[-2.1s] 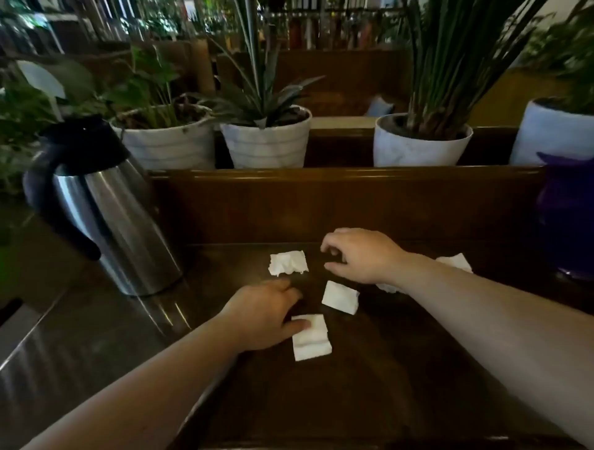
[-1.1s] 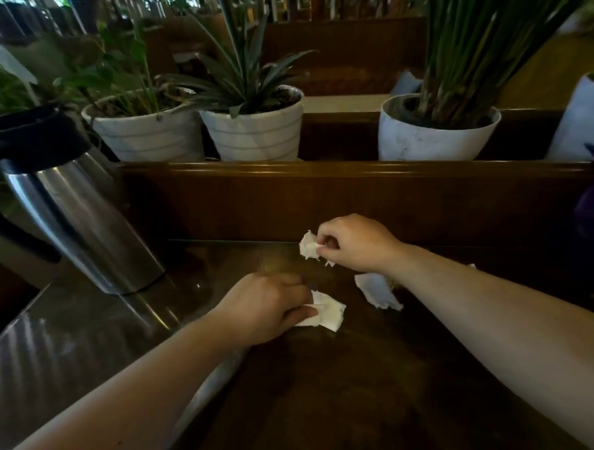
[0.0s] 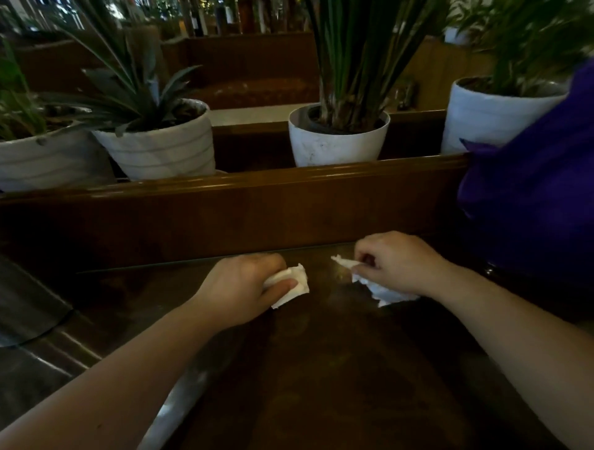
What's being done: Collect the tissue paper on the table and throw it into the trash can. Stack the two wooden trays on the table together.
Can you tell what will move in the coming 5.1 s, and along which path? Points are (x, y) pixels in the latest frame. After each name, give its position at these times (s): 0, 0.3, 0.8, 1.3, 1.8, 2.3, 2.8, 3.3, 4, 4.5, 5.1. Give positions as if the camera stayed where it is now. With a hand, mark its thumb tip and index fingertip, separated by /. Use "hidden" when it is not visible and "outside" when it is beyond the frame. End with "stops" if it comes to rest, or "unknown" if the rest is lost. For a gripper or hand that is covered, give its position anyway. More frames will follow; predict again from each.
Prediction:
folded white tissue: (289, 284) (332, 282) (366, 301) (382, 366) outside outside outside outside outside hidden hidden
torn white tissue: (353, 266) (381, 269) (393, 278) (469, 346) outside outside outside outside outside hidden hidden
left hand: (296, 280)/(290, 272) (338, 278)/(329, 273) (372, 296)/(358, 297) (393, 362)/(382, 354) outside outside outside outside outside outside unknown
right hand: (348, 268)/(357, 269) (381, 284)/(389, 282) (390, 288)/(393, 285) (458, 344)/(483, 361) outside outside outside outside outside outside unknown

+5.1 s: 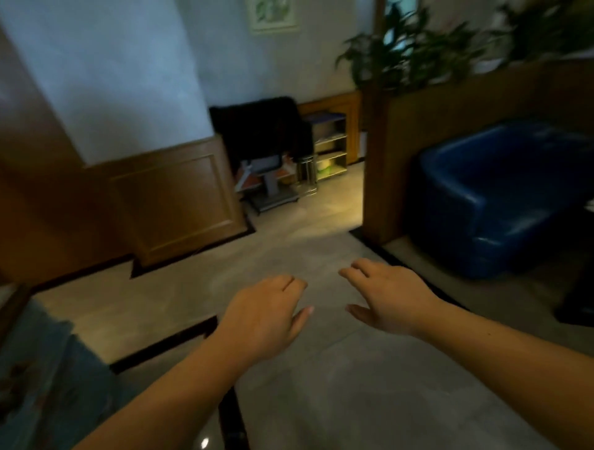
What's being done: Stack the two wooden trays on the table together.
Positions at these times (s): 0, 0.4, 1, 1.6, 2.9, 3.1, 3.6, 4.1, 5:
left hand: (316, 304)/(311, 276) outside outside outside outside outside outside outside outside
right hand: (344, 305)/(337, 268) outside outside outside outside outside outside outside outside

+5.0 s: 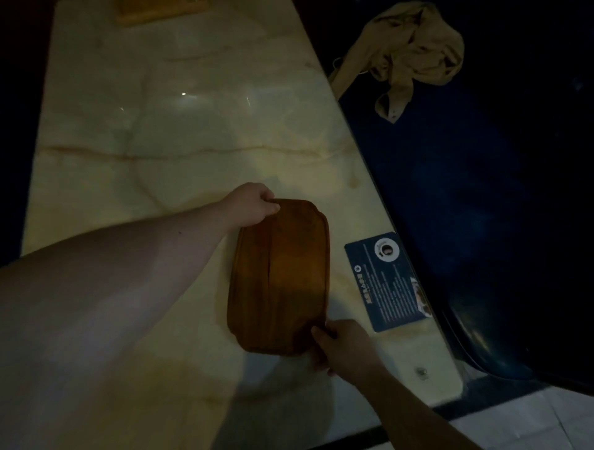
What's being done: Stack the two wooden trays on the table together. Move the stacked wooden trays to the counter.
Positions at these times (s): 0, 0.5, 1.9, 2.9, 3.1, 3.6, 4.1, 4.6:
plain wooden tray: (279, 276) (280, 275) (256, 302) (256, 300) (244, 307) outside hidden hidden
left hand: (281, 204)/(273, 196) (282, 209)/(276, 192) (192, 313)/(193, 311) (186, 326)/(175, 332) (155, 339)/(152, 334) outside unknown
right hand: (316, 326)/(314, 345) (313, 323)/(316, 348) (315, 286)/(323, 273) (302, 267)/(311, 257) (298, 272)/(301, 257) (35, 389)/(41, 352) unknown

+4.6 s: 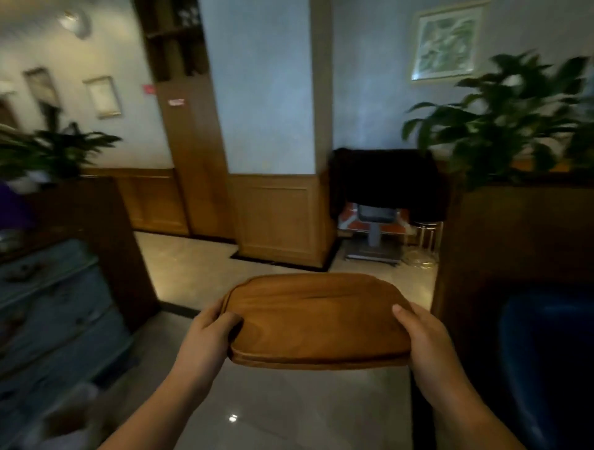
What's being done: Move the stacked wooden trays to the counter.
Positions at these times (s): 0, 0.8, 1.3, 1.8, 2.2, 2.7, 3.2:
plain wooden tray: (316, 318) (39, 293) outside outside outside outside outside
dark-striped wooden tray: (316, 366) (53, 318) outside outside outside outside outside
left hand: (242, 309)/(250, 297) outside outside outside outside outside outside
right hand: (394, 297)/(383, 291) (103, 257)/(95, 263) outside outside outside outside outside

